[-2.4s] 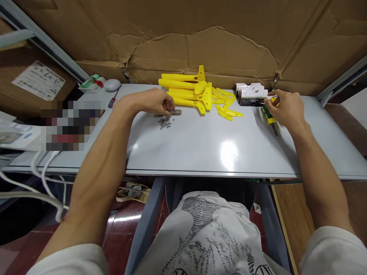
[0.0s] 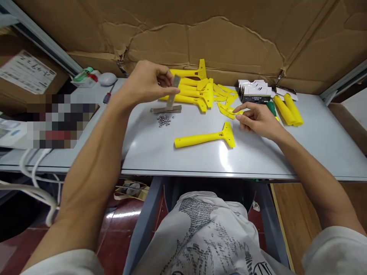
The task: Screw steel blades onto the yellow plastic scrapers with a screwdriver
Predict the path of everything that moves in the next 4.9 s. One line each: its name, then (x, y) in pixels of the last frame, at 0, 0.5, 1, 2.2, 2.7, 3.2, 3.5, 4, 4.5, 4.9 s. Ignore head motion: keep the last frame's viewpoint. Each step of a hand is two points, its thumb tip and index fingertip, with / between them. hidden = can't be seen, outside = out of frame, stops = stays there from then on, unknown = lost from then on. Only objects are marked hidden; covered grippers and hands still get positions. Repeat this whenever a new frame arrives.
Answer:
steel scraper blade: (173, 92) (234, 118) (233, 122) (224, 127) (229, 118) (232, 115) (231, 112) (227, 112) (226, 116) (229, 125)
left hand: (182, 95)/(171, 89) (236, 119)/(220, 113) (223, 122)/(225, 121) (234, 113)/(230, 131) (231, 124)/(224, 120) (230, 118)/(222, 105) (224, 105)/(211, 96) (221, 105)/(212, 101) (229, 110)/(219, 107) (229, 121)/(225, 105)
right hand: (230, 118)/(233, 116) (232, 126)/(232, 117) (241, 120)/(238, 112) (239, 124)/(238, 123) (249, 115)/(242, 112) (250, 118)/(243, 112) (245, 123)/(241, 115) (233, 123)/(232, 114) (228, 127)/(234, 126) (227, 140)/(226, 119)

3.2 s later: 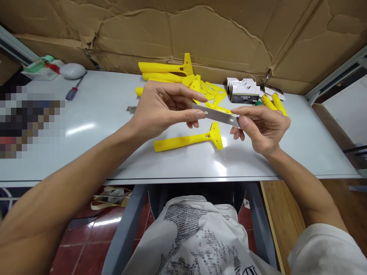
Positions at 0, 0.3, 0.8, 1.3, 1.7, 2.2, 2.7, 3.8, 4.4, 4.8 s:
yellow plastic scraper handle: (189, 140) (189, 140) (189, 140) (189, 140) (189, 140) (196, 134) (197, 132) (190, 126) (190, 123) (190, 128)
steel scraper blade: (217, 115) (215, 112) (212, 112) (211, 116) (216, 125) (224, 132) (225, 126) (220, 139) (222, 131) (223, 127)
left hand: (214, 118)/(207, 103) (206, 103)/(193, 92) (204, 103)/(195, 99) (214, 110)/(203, 106) (215, 121)/(211, 103) (202, 136)/(212, 124) (201, 131)/(209, 122) (198, 129)/(213, 128) (196, 129)/(210, 130) (209, 132)/(213, 133)
right hand: (237, 118)/(230, 112) (232, 124)/(227, 115) (219, 124)/(218, 114) (213, 128)/(221, 126) (214, 142)/(213, 118) (219, 133)/(216, 117) (216, 121)/(220, 111) (221, 131)/(227, 132) (224, 123)/(233, 128) (225, 114)/(235, 123)

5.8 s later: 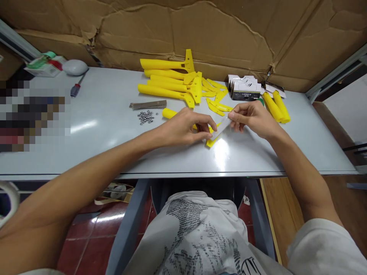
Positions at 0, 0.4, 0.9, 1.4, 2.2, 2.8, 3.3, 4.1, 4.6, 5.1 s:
yellow plastic scraper handle: (194, 125) (188, 122) (198, 128) (193, 123) (189, 114) (189, 114) (188, 128) (182, 128) (185, 128) (186, 127)
steel scraper blade: (221, 128) (220, 132) (221, 135) (224, 133) (223, 113) (225, 111) (222, 129) (217, 133) (217, 137) (217, 133)
yellow plastic clamp plate: hidden hidden hidden hidden hidden hidden hidden (223, 102) (216, 127) (213, 132)
left hand: (210, 136)/(215, 134) (211, 145)/(214, 152) (210, 134)/(218, 121) (206, 130)/(221, 130) (202, 118)/(220, 112) (202, 118)/(222, 110) (206, 131)/(219, 126) (203, 130)/(212, 134) (205, 130)/(210, 135) (205, 132)/(209, 126)
right hand: (222, 116)/(231, 123) (219, 125)/(230, 132) (217, 127)/(229, 128) (220, 123)/(228, 127) (214, 117)/(224, 112) (216, 116)/(226, 113) (242, 88)/(243, 98) (224, 107)/(224, 106) (220, 134)/(216, 136) (220, 139)/(211, 138)

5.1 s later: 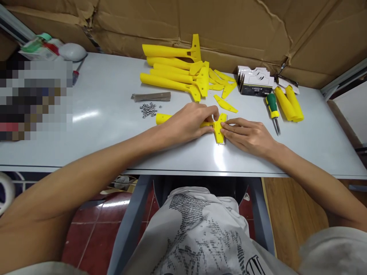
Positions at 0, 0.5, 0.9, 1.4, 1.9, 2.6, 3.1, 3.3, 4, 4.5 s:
yellow plastic scraper handle: (192, 123) (195, 124) (202, 121) (199, 119) (199, 120) (200, 121) (199, 119) (199, 120) (200, 120) (153, 78)
steel scraper blade: (224, 130) (228, 131) (237, 120) (233, 119) (233, 119) (232, 120) (231, 117) (233, 117) (233, 118) (189, 43)
yellow plastic clamp plate: (220, 128) (223, 127) (231, 119) (226, 118) (227, 118) (226, 119) (225, 116) (226, 118) (227, 117) (179, 45)
left hand: (211, 128)/(216, 122) (216, 126)/(222, 122) (223, 123)/(229, 110) (224, 118)/(223, 113) (226, 117)/(224, 113) (224, 120)/(224, 114) (229, 120)/(222, 111) (233, 123)/(222, 113) (234, 125)/(223, 115) (200, 61)/(185, 56)
right hand: (227, 136)/(217, 135) (227, 130)/(226, 129) (226, 130)/(232, 120) (226, 127)/(232, 122) (225, 124)/(232, 121) (226, 126)/(229, 121) (225, 129)/(228, 122) (219, 134)/(226, 129) (225, 129)/(234, 126) (210, 128)/(211, 132)

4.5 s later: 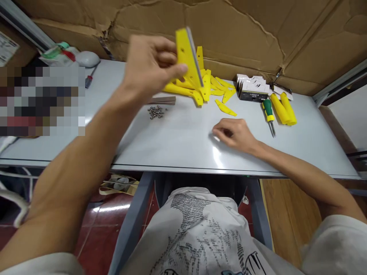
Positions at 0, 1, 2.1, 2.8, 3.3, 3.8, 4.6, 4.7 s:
yellow plastic scraper handle: (163, 84) (152, 72) (149, 74) (150, 75) (149, 74) (150, 75) (151, 75) (148, 73)
steel scraper blade: (195, 57) (177, 57) (177, 57) (179, 60) (177, 59) (178, 60) (179, 60) (177, 58)
yellow plastic clamp plate: (187, 58) (170, 58) stops
small metal screw: hidden hidden hidden (189, 114) (196, 126) (196, 126) hidden hidden
left hand: (204, 72)/(191, 66) (182, 62)/(171, 59) (169, 69)/(172, 57) (174, 70)/(172, 61) stops

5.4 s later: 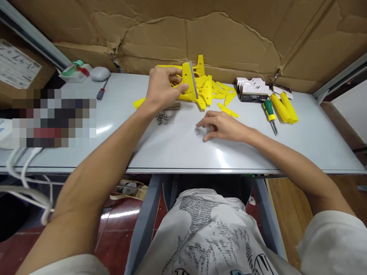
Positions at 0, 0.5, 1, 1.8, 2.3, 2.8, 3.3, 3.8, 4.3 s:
yellow plastic scraper handle: (166, 92) (179, 101) (191, 114) (185, 103) (204, 121) (206, 125) (206, 124) (208, 125) (204, 122)
steel scraper blade: (194, 80) (206, 94) (219, 113) (210, 86) (231, 123) (234, 125) (233, 123) (235, 124) (231, 118)
yellow plastic clamp plate: (188, 81) (201, 94) (213, 113) (204, 86) (225, 122) (228, 124) (227, 122) (229, 124) (225, 118)
small metal screw: hidden hidden (227, 139) (234, 142) stops
small metal screw: (197, 131) hidden hidden (210, 128) hidden hidden hidden hidden hidden
left hand: (198, 86)/(188, 77) (207, 101)/(199, 90) (211, 118)/(210, 110) (215, 96)/(195, 82) (228, 128)/(219, 112) (230, 132)/(222, 116) (230, 130)/(221, 116) (232, 129)/(221, 116) (230, 126)/(219, 111)
right hand: (201, 139)/(195, 126) (209, 145)/(204, 144) (228, 137)/(226, 140) (211, 131)/(209, 129) (227, 109)/(231, 110) (223, 116)/(231, 121) (224, 112)/(229, 120) (226, 107)/(229, 123) (225, 119)/(223, 120)

